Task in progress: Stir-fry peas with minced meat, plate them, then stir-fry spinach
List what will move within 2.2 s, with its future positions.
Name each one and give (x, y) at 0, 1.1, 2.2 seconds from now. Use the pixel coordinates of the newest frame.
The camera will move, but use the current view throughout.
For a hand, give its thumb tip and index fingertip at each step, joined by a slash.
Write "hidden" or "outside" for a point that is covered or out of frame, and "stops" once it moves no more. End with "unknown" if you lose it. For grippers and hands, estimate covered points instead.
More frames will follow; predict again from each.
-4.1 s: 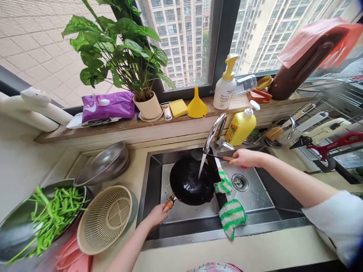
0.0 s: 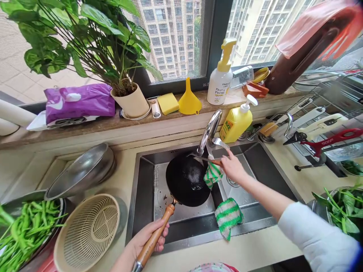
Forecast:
black wok with wooden handle: (188, 180) (164, 204) (152, 212)
metal spatula with wooden handle: (206, 159) (219, 196) (221, 220)
left hand: (167, 218)/(169, 225) outside outside
right hand: (221, 167)/(221, 167) (241, 221)/(241, 219) (242, 258)/(241, 252)

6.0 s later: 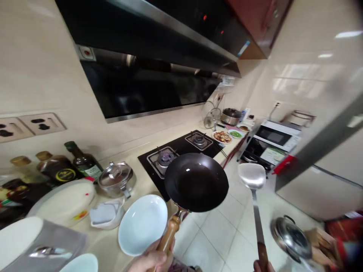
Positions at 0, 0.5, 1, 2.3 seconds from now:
black wok with wooden handle: (196, 182) (166, 153) (163, 156) (167, 151)
metal spatula with wooden handle: hidden (192, 152) (178, 153) (180, 161)
left hand: (165, 251)/(171, 249) (171, 178)/(171, 178) (182, 169)/(182, 171) (190, 177)/(191, 183)

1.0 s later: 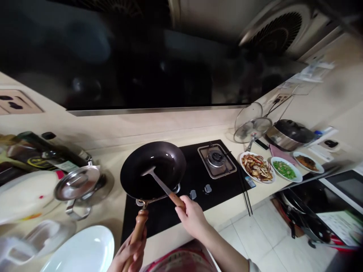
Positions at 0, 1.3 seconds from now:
black wok with wooden handle: (153, 170) (163, 163)
metal spatula with wooden handle: (162, 185) (174, 184)
left hand: (144, 234)/(148, 229) (160, 243)/(160, 248)
right hand: (180, 206)/(179, 205) (192, 194)/(193, 188)

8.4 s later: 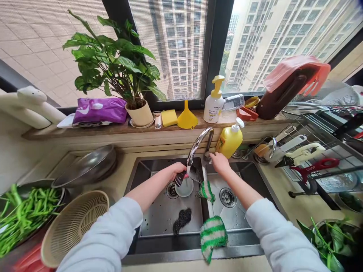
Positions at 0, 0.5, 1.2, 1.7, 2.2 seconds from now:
cleaver with black handle: (186, 175) (183, 185) (177, 188) (172, 194) (179, 186)
small green and white striped cloth: (206, 192) (205, 189) (202, 173) (182, 181) (209, 189)
left hand: (190, 166)/(190, 168) (188, 181)/(186, 176) (162, 205)/(174, 198) (163, 201)/(175, 199) (182, 181)/(178, 180)
right hand: (212, 163)/(210, 156) (204, 188)/(202, 183) (201, 171)/(200, 170) (185, 185)/(181, 184) (218, 177)/(216, 169)

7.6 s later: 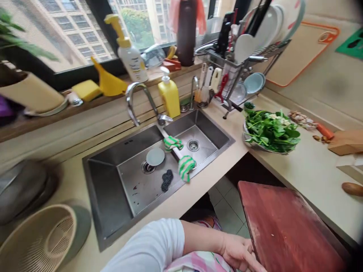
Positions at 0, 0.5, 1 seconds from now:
dark red cutting board: (286, 230) (178, 191) (136, 153)
left hand: outside/(271, 271) (150, 222)/(159, 199) (117, 167)/(127, 162)

